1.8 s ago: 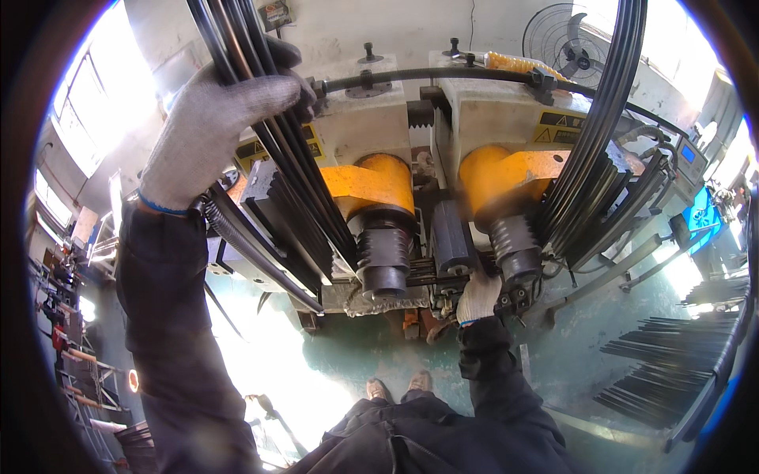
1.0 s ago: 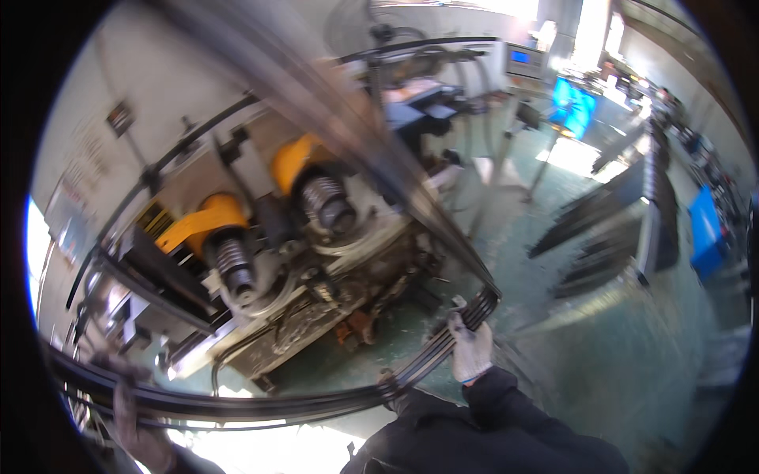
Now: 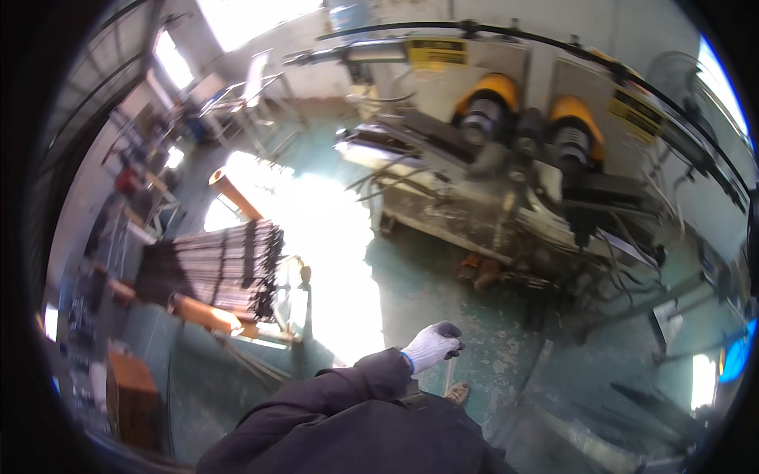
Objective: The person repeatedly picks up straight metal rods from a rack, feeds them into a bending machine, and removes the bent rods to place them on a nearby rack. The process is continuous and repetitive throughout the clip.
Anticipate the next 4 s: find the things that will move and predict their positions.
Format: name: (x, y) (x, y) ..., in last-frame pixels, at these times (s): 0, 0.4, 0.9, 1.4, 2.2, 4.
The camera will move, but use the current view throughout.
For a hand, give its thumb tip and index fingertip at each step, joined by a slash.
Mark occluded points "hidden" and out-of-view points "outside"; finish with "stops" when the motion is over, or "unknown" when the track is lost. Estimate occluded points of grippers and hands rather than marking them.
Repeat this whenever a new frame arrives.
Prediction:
bundle of dark metal rods: hidden hidden hidden hidden (204, 273) (350, 212)
left hand: (458, 341)/(459, 334) (309, 305)/(308, 302) (177, 293)/(175, 294) (178, 296)/(174, 291) (179, 297)/(174, 291) (265, 176)/(270, 174)
right hand: (665, 443)/(667, 447) (478, 379)/(487, 374) (338, 281)/(347, 270) (252, 297)/(256, 286) (245, 284)/(253, 277) (491, 251)/(485, 245)

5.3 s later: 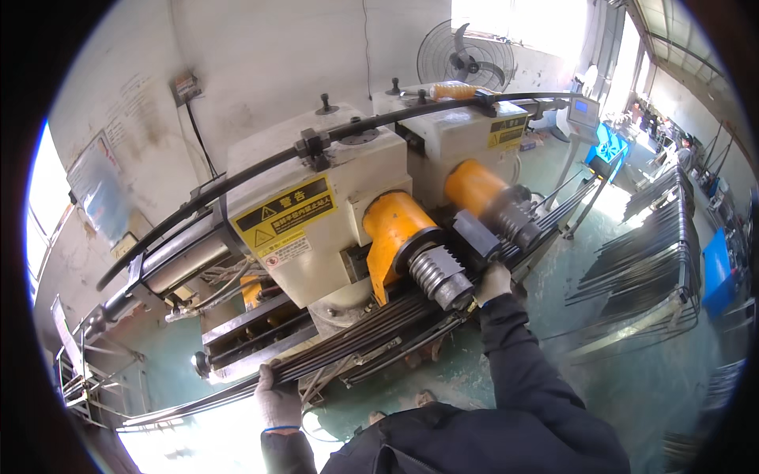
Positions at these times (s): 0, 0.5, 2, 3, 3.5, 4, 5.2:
bundle of dark metal rods: (439, 303) (452, 288) (459, 280) (396, 316) (402, 307) (479, 296) (471, 271)
left hand: (259, 370)/(270, 361) (245, 390)/(255, 386) (259, 366)/(269, 362) (185, 410)/(187, 403) (157, 428)/(157, 419) (159, 435)/(166, 420) (294, 384)/(291, 379)
right hand: (476, 276)/(480, 263) (469, 274)/(466, 263) (470, 268)/(462, 263) (498, 375)/(501, 380) (506, 393)/(509, 393) (469, 375)/(479, 372) (512, 290)/(508, 283)

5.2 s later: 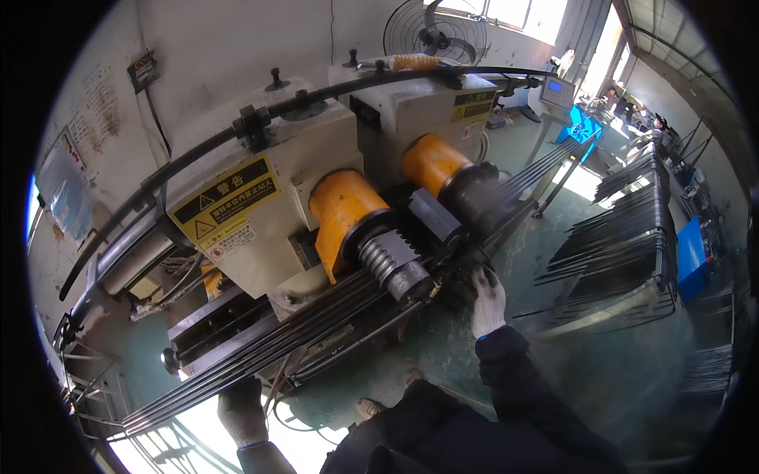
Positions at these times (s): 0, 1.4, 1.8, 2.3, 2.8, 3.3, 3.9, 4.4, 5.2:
bundle of dark metal rods: (436, 255) (446, 257) (453, 248) (456, 245) (450, 245) (464, 252) (451, 250) (454, 254) (502, 291)
left hand: (255, 380)/(251, 374) (201, 105)/(193, 92) (324, 64)/(315, 43) (333, 62)/(322, 49) (338, 57)/(320, 49) (354, 27)/(329, 21) (350, 104)/(338, 75) (349, 108)/(320, 77) (184, 332)/(172, 255)
right hand: (481, 276)/(477, 268) (436, 220)/(431, 212) (435, 219)/(433, 209) (433, 221)/(430, 211) (430, 218)/(428, 209) (434, 222)/(432, 216) (431, 232)/(430, 226) (433, 231)/(432, 225) (471, 266)/(464, 263)

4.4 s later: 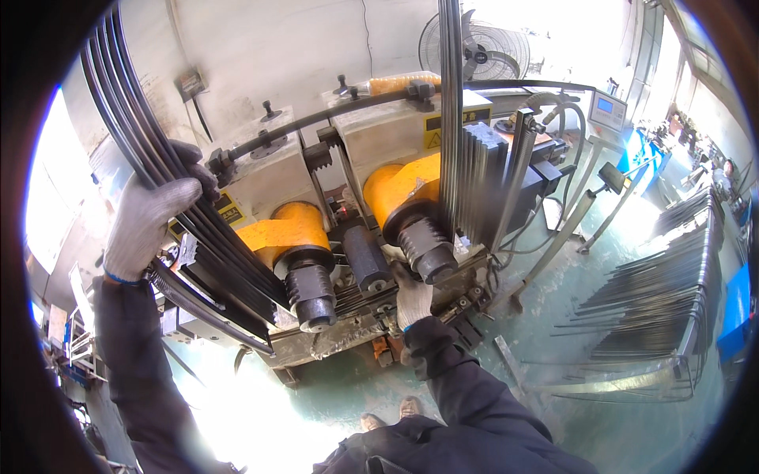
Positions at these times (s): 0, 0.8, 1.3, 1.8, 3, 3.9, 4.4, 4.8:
bundle of dark metal rods: (370, 296) (403, 349) (648, 422) (696, 339) hidden hidden hidden hidden
left hand: (194, 186)/(194, 156) (102, 299)/(107, 272) (365, 440)/(375, 441) (503, 426)/(507, 421) outside unknown
right hand: (396, 265)/(401, 258) (420, 309)/(417, 304) (644, 415)/(647, 411) (696, 343)/(706, 327) (513, 429)/(516, 421) outside outside outside

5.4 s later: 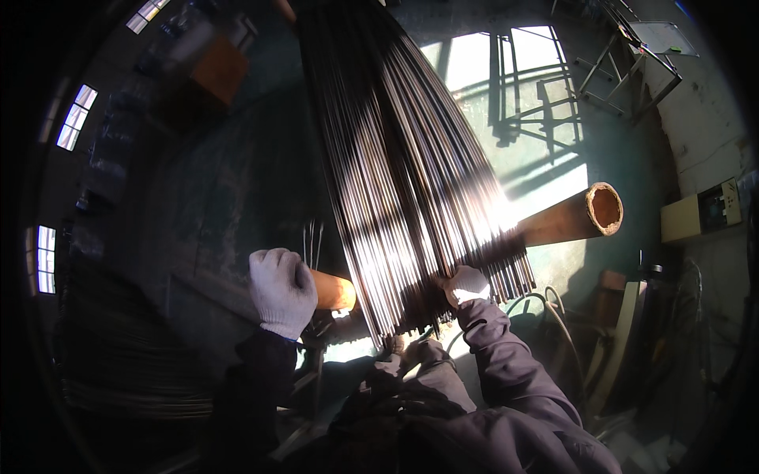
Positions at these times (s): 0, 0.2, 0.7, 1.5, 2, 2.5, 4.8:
bundle of dark metal rods: (409, 166) (408, 162) (426, 201) (479, 463) outside outside outside
left hand: (300, 266)/(297, 263) (301, 266)/(297, 264) (399, 303)/(395, 287) (524, 387)/(522, 384) outside/(636, 473) (653, 417)/(646, 422) (631, 452)/(628, 455)
right hand: (439, 274)/(453, 274) (440, 271)/(455, 275) (469, 400)/(484, 400) outside outside outside outside

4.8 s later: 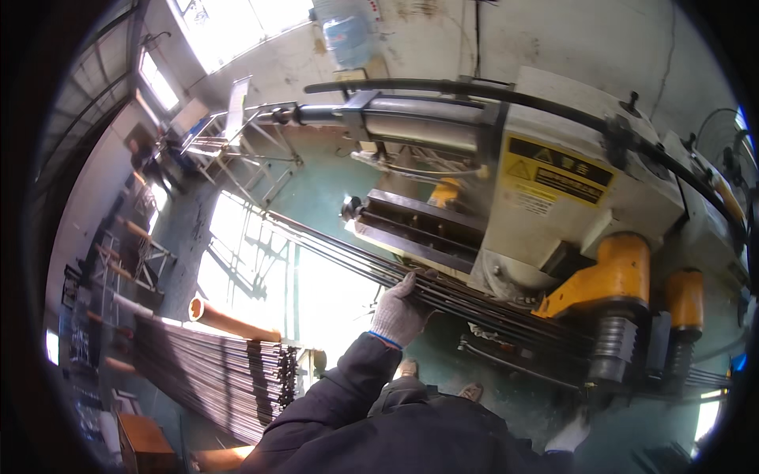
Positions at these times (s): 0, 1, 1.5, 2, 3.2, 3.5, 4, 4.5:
bundle of dark metal rods: (587, 350) (499, 318) (594, 362) (606, 388) (627, 359) (632, 358) (641, 372) (648, 385)
left hand: (408, 274)/(428, 270) (272, 216)/(278, 210) (257, 225)/(277, 220) (409, 326)/(408, 320) (396, 275)/(395, 260) (370, 246)/(383, 235) (449, 114)/(449, 90) (731, 205)/(720, 163)
right hand: (581, 412)/(584, 405) (524, 428)/(525, 425) (513, 417)/(511, 408) (543, 417)/(548, 412) (643, 382)/(636, 370) (647, 360)/(643, 351) (648, 345)/(649, 338) (650, 346)/(651, 337)

